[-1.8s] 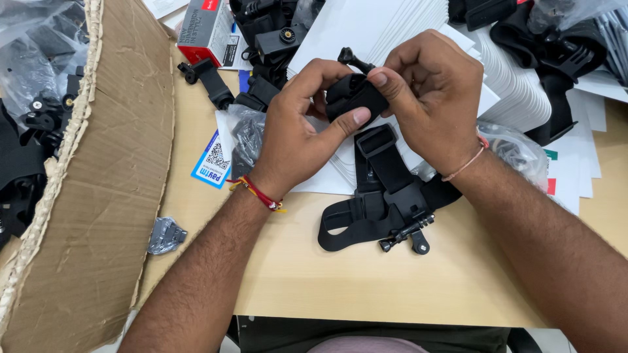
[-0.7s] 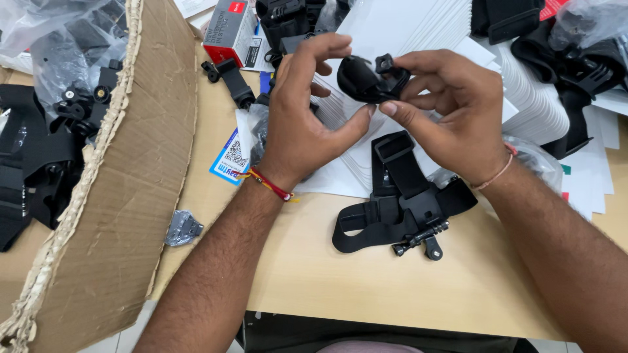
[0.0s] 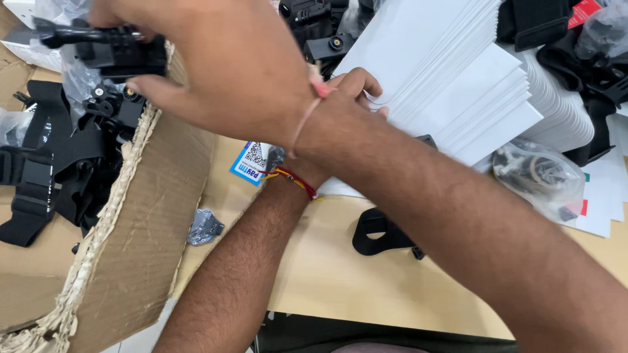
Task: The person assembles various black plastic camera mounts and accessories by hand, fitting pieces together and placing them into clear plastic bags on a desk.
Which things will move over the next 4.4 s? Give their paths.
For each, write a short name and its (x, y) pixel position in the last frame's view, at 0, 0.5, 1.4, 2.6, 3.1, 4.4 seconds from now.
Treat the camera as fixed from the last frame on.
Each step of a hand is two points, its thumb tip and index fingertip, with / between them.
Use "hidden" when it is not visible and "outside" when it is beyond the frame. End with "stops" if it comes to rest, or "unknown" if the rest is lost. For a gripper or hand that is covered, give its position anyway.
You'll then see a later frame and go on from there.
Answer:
black rolled strap mount with thumbscrew: (113, 51) (120, 65) (130, 86) stops
black elastic head strap mount: (381, 233) (381, 233) (440, 211) (437, 130) (395, 86) (385, 89)
left hand: (392, 110)/(377, 95) (390, 115)/(375, 97) (379, 94)/(373, 97) (424, 146)/(422, 139) (380, 86)/(382, 78) (360, 81)/(351, 48)
right hand: (146, 82)/(116, 25) (102, 103)/(130, 96) (410, 181)/(393, 148) (426, 73)/(441, 26) (414, 105)/(409, 67) (396, 114)/(404, 95)

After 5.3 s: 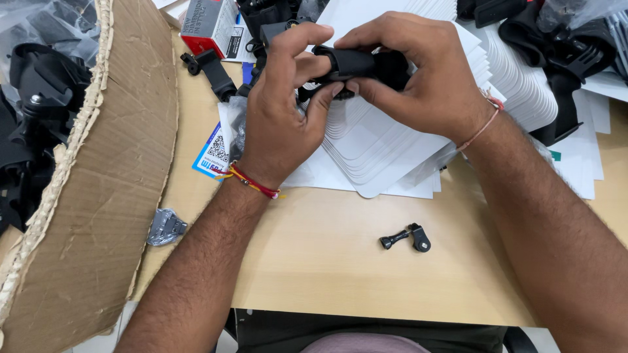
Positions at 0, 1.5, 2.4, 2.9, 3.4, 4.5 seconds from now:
black elastic head strap mount: (348, 67) (338, 57) (342, 66) (332, 59) (335, 63) (308, 53)
left hand: (339, 84)/(321, 43) (338, 72)/(334, 50) (332, 69)/(319, 44) (322, 64)/(304, 31) (326, 63)/(318, 29) (299, 55)/(287, 19)
right hand: (353, 85)/(351, 50) (360, 71)/(354, 75) (357, 78)/(361, 85) (353, 84)/(358, 48) (343, 98)/(349, 52) (362, 66)/(365, 26)

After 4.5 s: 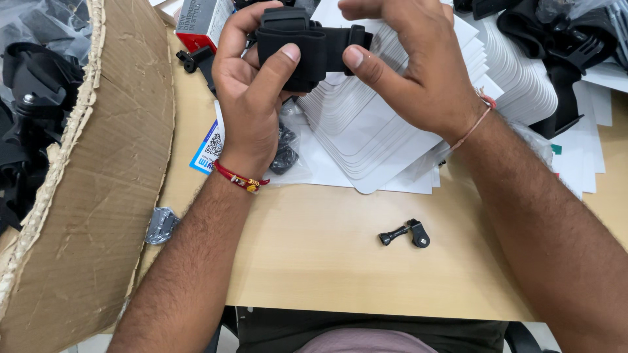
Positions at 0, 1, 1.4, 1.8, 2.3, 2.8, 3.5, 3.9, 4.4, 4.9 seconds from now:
black elastic head strap mount: (299, 49) (324, 63) (328, 61) (328, 61) (333, 55) (329, 52) (318, 56) (326, 27) hidden hidden
left hand: (290, 52)/(277, 16) (334, 70)/(307, 35) (337, 87)/(318, 33) (357, 84)/(326, 17) (323, 66)/(313, 25) (306, 66)/(314, 40) (310, 60)/(293, 37) (257, 51)/(245, 16) (315, 74)/(306, 54) (315, 84)/(309, 65)
right hand: (353, 61)/(355, 20) (342, 85)/(359, 54) (348, 67)/(354, 36) (377, 74)/(351, 27) (351, 67)/(362, 16) (334, 85)/(341, 13) (328, 79)/(327, 37) (341, 49)/(355, 9) outside (39, 208)/(43, 220)

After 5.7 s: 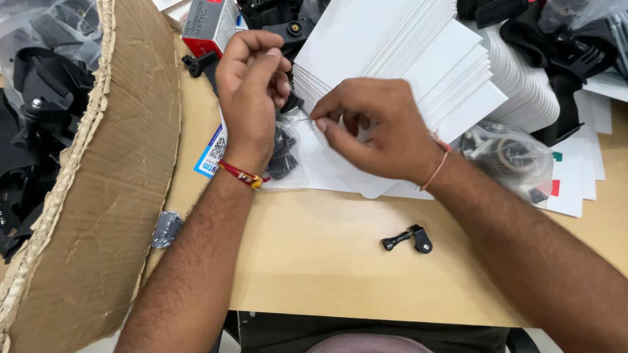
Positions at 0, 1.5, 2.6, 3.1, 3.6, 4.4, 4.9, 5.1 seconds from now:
clear zip bag of black parts: (286, 147) (324, 97) (344, 86) (338, 80) (319, 73) (320, 85) (265, 54) (117, 32)
left hand: (274, 50)/(277, 44) (308, 58)/(303, 66) (348, 94)/(331, 61) (352, 100)/(343, 68) (323, 75)/(321, 47) (294, 65)/(318, 63) (297, 72)/(299, 54) (320, 92)/(312, 73)
right hand: (324, 124)/(318, 117) (363, 76)/(378, 42) (385, 48)/(382, 54) (383, 57)/(375, 56) (363, 71)/(353, 46) (334, 119)/(337, 67) (288, 91)/(303, 27) (181, 69)/outside

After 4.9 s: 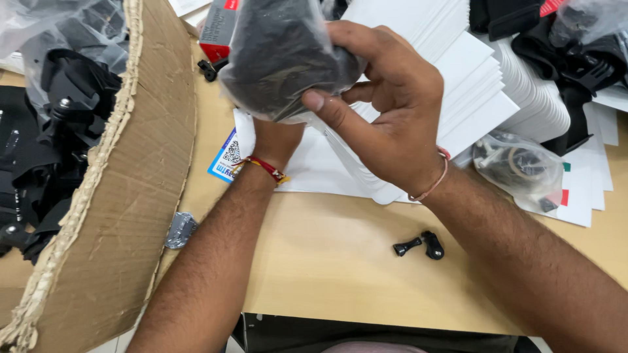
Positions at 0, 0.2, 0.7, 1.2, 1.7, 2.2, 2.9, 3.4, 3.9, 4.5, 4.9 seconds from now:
clear zip bag of black parts: (285, 61) (148, 39) (72, 47) stops
black phone clamp with brass socket: (296, 43) (296, 43) (296, 43) (296, 43) (296, 43) (288, 30) (326, 80) (332, 93) (330, 93) (334, 86) (335, 86)
black phone clamp with thumbscrew: (300, 115) (300, 115) (300, 115) (300, 115) (300, 115) (300, 115) (300, 115) (300, 115) (300, 115) (315, 140) (317, 150)
left hand: (310, 78)/(311, 60) (332, 98)/(324, 79) (329, 78)/(320, 93) (324, 73)/(317, 92) (292, 70)/(273, 24) (274, 44)/(257, 18) (282, 64)/(297, 60) (266, 77)/(272, 81) (277, 85)/(294, 55) (306, 109)/(296, 105) (309, 104)/(299, 102)
right hand: (305, 96)/(323, 37) (205, 74)/(195, 1) (151, 62)/(136, 63) (318, 64)/(301, 42) (339, 81)/(334, 81) (338, 87)/(329, 62) (339, 86)/(344, 73) (334, 82)/(353, 85) (335, 81)/(353, 84) (336, 78)/(357, 77) (339, 77)/(359, 77)

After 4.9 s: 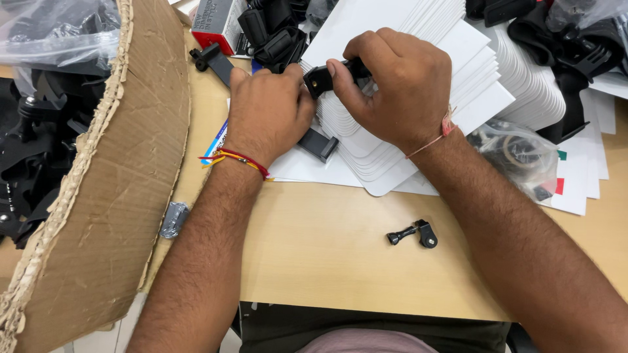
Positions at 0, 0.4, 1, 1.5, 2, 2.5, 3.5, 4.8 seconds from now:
black phone clamp with brass socket: (332, 76) (332, 76) (311, 72) (318, 77) (338, 59) (332, 50) (339, 61) (333, 37)
black phone clamp with thumbscrew: (314, 141) (314, 140) (301, 112) (316, 117) (311, 111) (313, 93) (321, 67) (321, 68)
left hand: (306, 95)/(296, 92) (306, 92)/(295, 87) (280, 29)/(275, 57) (279, 67)/(299, 39) (327, 101)/(314, 47) (317, 51)/(295, 65) (323, 59)/(316, 41) (317, 54)/(322, 48)
right hand: (336, 66)/(356, 65) (337, 66)/(357, 66) (316, 117)/(334, 86) (321, 97)/(347, 86) (338, 64)/(361, 63) (337, 64)/(346, 40) (343, 53)/(344, 23) (340, 67)/(349, 21)

